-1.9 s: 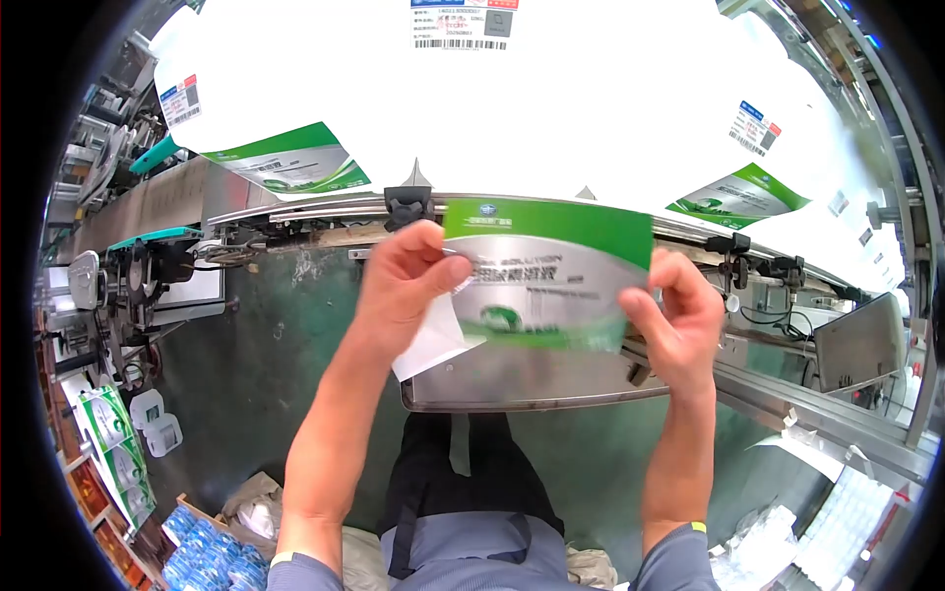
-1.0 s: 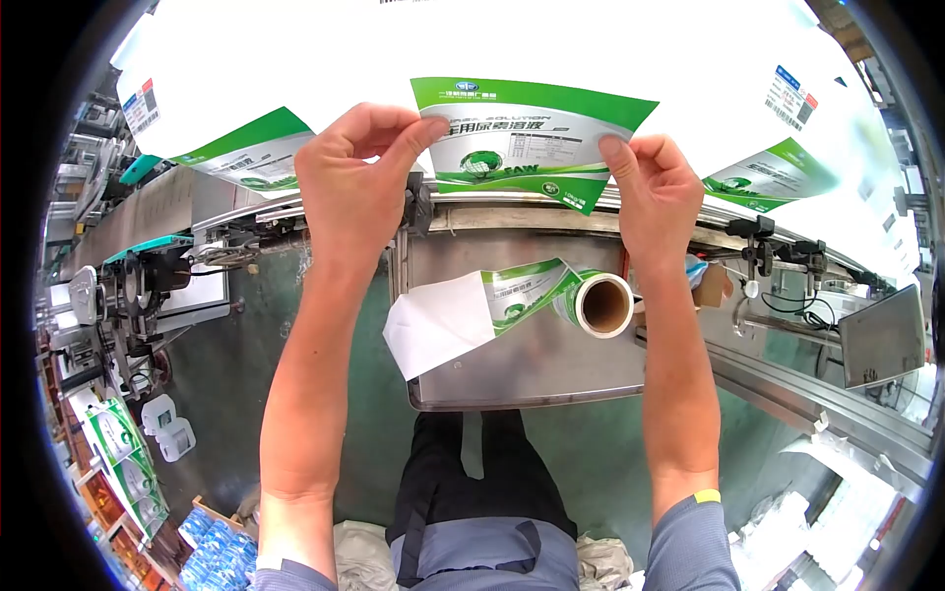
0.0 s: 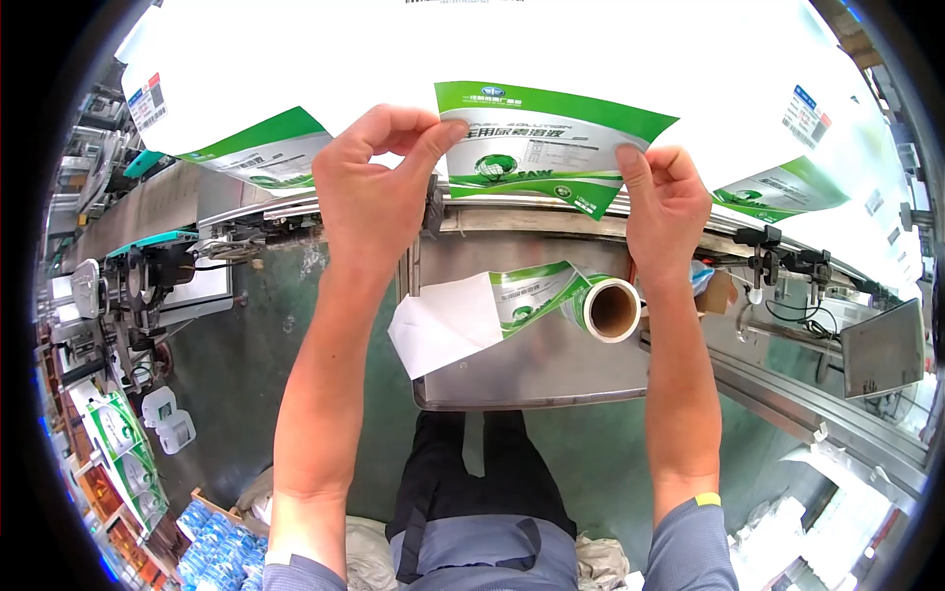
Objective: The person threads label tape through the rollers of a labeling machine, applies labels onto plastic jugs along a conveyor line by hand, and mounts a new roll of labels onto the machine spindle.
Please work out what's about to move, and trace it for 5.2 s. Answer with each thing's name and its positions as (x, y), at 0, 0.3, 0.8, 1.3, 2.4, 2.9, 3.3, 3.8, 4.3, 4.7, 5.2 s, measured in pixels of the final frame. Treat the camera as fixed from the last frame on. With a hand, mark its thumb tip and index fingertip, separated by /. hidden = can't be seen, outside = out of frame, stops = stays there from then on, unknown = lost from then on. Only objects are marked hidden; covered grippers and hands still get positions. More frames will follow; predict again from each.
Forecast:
green and silver product label: (543, 148) (541, 139) (543, 122) (524, 130) (524, 130) (524, 130) (524, 130) (524, 130) (524, 130) (524, 130) hidden
green and silver product label: (780, 189) (780, 189) (780, 189) (780, 189) (766, 216) (769, 215) (847, 237) (787, 162) hidden hidden hidden
left hand: (459, 127)/(441, 129) (444, 129)/(415, 147) (490, 155)/(488, 148) (743, 205)/(717, 160) (717, 196)/(704, 190) (713, 183)/(698, 175) (830, 203)/(852, 187) (843, 105)/(838, 65) (898, 156)/(869, 130) (337, 573)/(335, 572) outside
right hand: (619, 148)/(628, 165) (634, 157)/(654, 186) unknown

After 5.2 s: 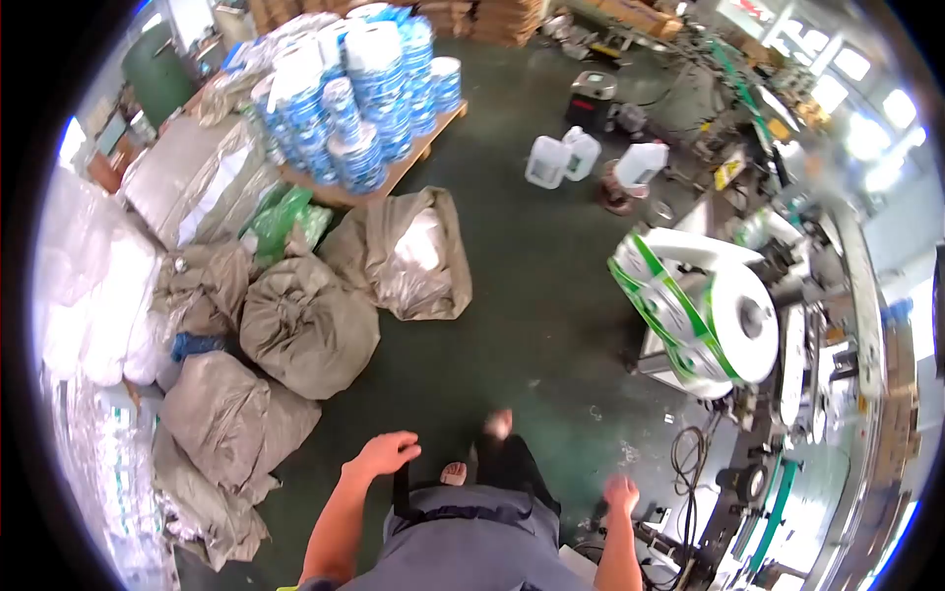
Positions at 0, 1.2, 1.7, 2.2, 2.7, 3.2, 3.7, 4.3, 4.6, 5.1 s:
large roll of green and white labels: hidden (372, 18) (372, 18) (371, 13) (374, 19) (452, 25) (476, 25) (465, 90) (466, 166) (556, 461)
left hand: (414, 447)/(410, 437) (389, 140)/(391, 147) (423, 6)/(416, 3) (407, 21)/(395, 22) (444, 4)/(441, 7) (452, 30)/(447, 28) (500, 18)/(486, 21) (512, 74)/(484, 86) (525, 158)/(491, 165) (631, 430)/(592, 451)
right hand: (619, 477)/(614, 478) (534, 134)/(534, 137) (482, 37)/(486, 38) (381, 12)/(376, 3) (382, 14)/(371, 11) (451, 5)/(446, 10) outside/(471, 12) (437, 52)/(454, 72) (427, 109)/(449, 142) (528, 513)/(563, 491)

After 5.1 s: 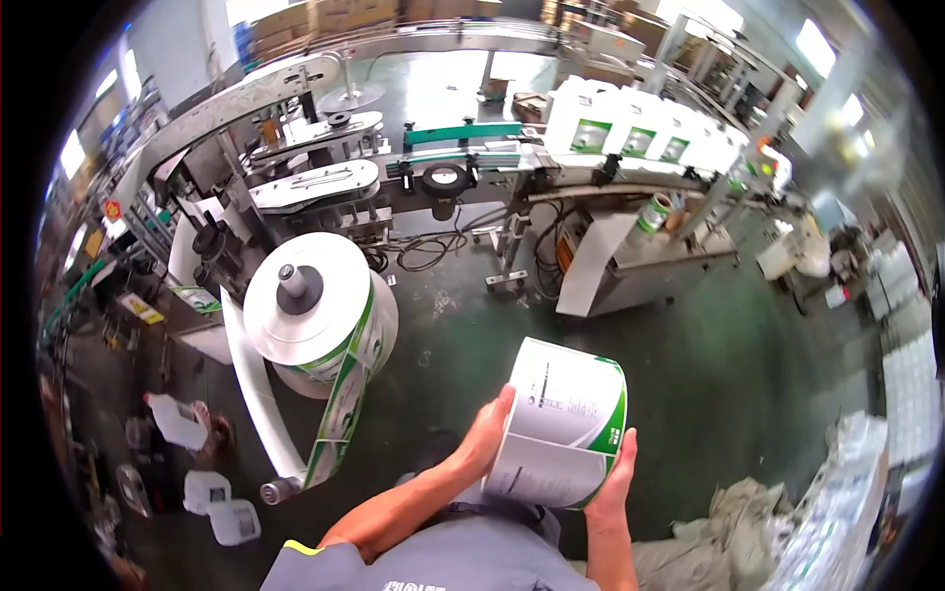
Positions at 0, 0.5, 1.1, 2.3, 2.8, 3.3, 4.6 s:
large roll of green and white labels: (558, 424) (510, 176) (433, 105) (437, 115) stops
green and silver product label: hidden hidden hidden (737, 184) (737, 184) (737, 184) (748, 243)
left hand: (503, 388)/(534, 404) (454, 156)/(488, 165) (404, 85)/(417, 92) (605, 94)/(603, 75) (604, 96)/(607, 77) (605, 94)/(606, 79) (770, 207)/(760, 204)
right hand: (634, 431)/(593, 412) (562, 149)/(529, 160) (468, 77)/(451, 94) (736, 215)/(740, 218) (783, 89)/(797, 105) (785, 123)/(787, 129) (784, 225)/(784, 227)

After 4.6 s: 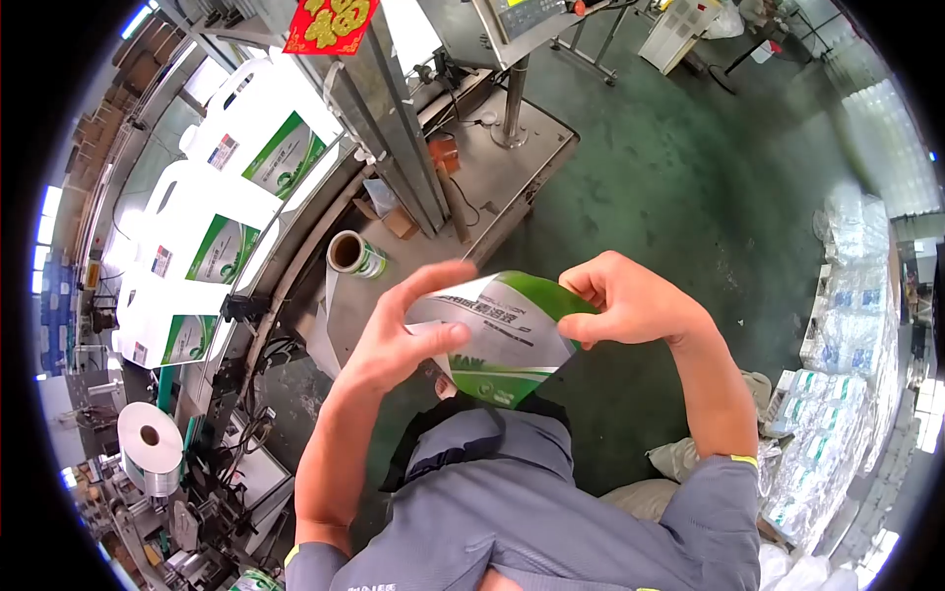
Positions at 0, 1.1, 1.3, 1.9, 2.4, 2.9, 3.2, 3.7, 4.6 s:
green and silver product label: (499, 337) (401, 366) (402, 350) (359, 281) (345, 132) (364, 98) stops
left hand: (468, 336)/(455, 276) (340, 431)/(296, 418) (344, 402)/(327, 387) (282, 277)/(320, 264) (317, 128)/(328, 137) (342, 94)/(338, 102) (342, 88)/(337, 98) (342, 87)/(336, 97) (332, 65)/(331, 40)
right hand: (570, 333)/(578, 328) (402, 367)/(384, 360) (379, 366)/(375, 352) (517, 130)/(509, 134) (379, 77)/(376, 80) (387, 49)/(393, 65) stops

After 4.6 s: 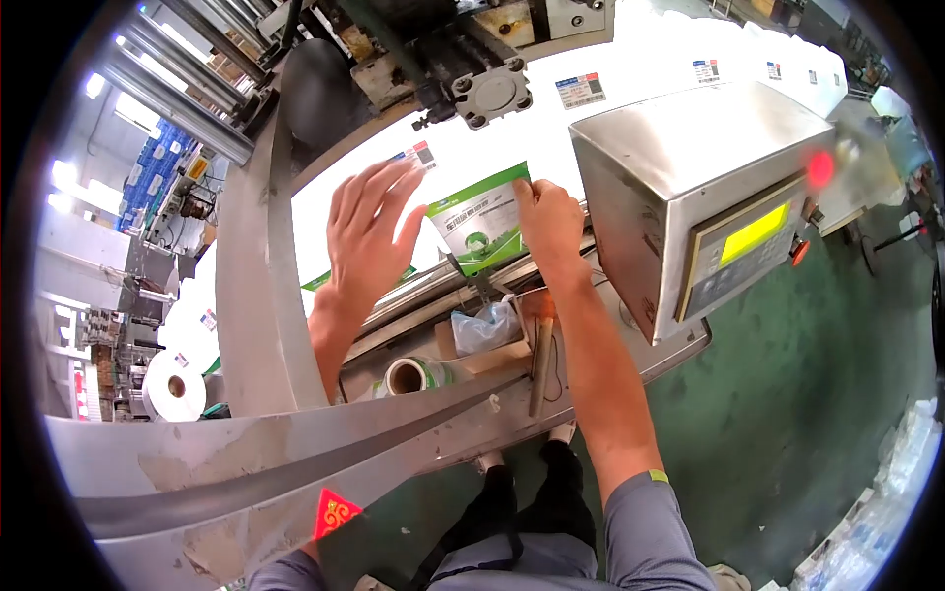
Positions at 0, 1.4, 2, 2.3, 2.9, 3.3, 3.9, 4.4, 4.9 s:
green and silver product label: (481, 220) (478, 195) (479, 195) (472, 195) (474, 195) (470, 195) (484, 206) stops
left hand: (422, 213)/(421, 178) (432, 166)/(416, 124) (432, 168)/(413, 132) (432, 168)/(413, 132) (432, 167)/(413, 130) (432, 173)/(414, 136) (429, 223)/(438, 219) (391, 238)/(401, 234) unknown
right hand: (519, 185)/(528, 204) (474, 226)/(493, 210) (460, 248)/(464, 249) (499, 205)/(500, 206) (509, 218)/(513, 221) (528, 168)/(537, 150) (508, 249)/(503, 237) (559, 398)/(553, 392) unknown

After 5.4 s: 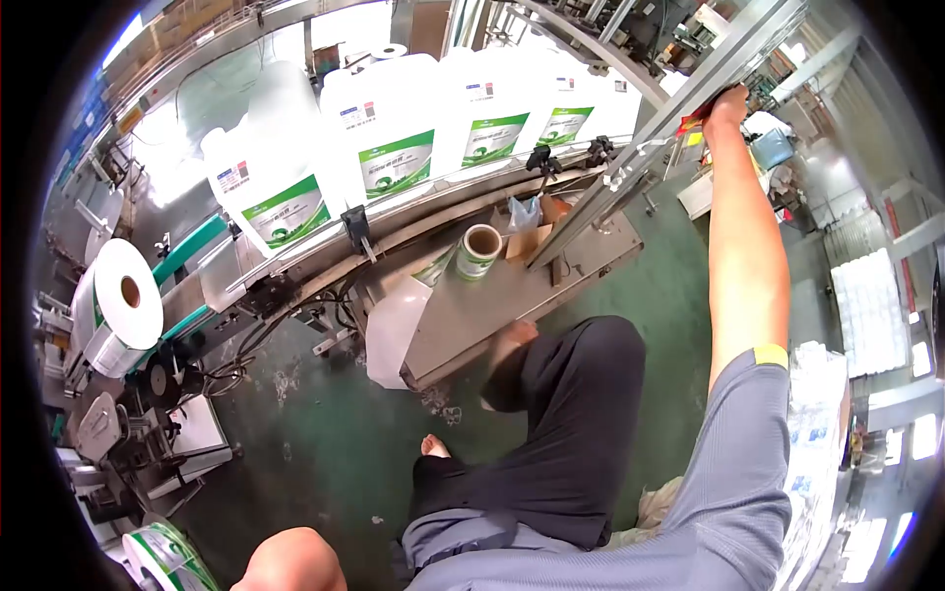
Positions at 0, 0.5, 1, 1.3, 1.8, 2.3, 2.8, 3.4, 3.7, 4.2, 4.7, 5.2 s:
left hand: outside (275, 132)/(249, 96) (274, 125)/(258, 100) (278, 122)/(261, 99) (277, 121)/(262, 97) (272, 123)/(259, 97) (271, 123)/(257, 98) (267, 124)/(250, 100) (261, 130)/(245, 104) (260, 125)/(244, 104) outside unknown
right hand: (742, 83)/(718, 79) (604, 134)/(599, 125) (594, 113)/(578, 110) (591, 112)/(578, 104) (579, 96)/(589, 103) (559, 122)/(546, 115) (574, 118)/(566, 112) (675, 47)/(668, 43) (793, 13)/(771, 10) (798, 36)/(781, 32) (796, 57)/(776, 47) (792, 48)/(765, 24)

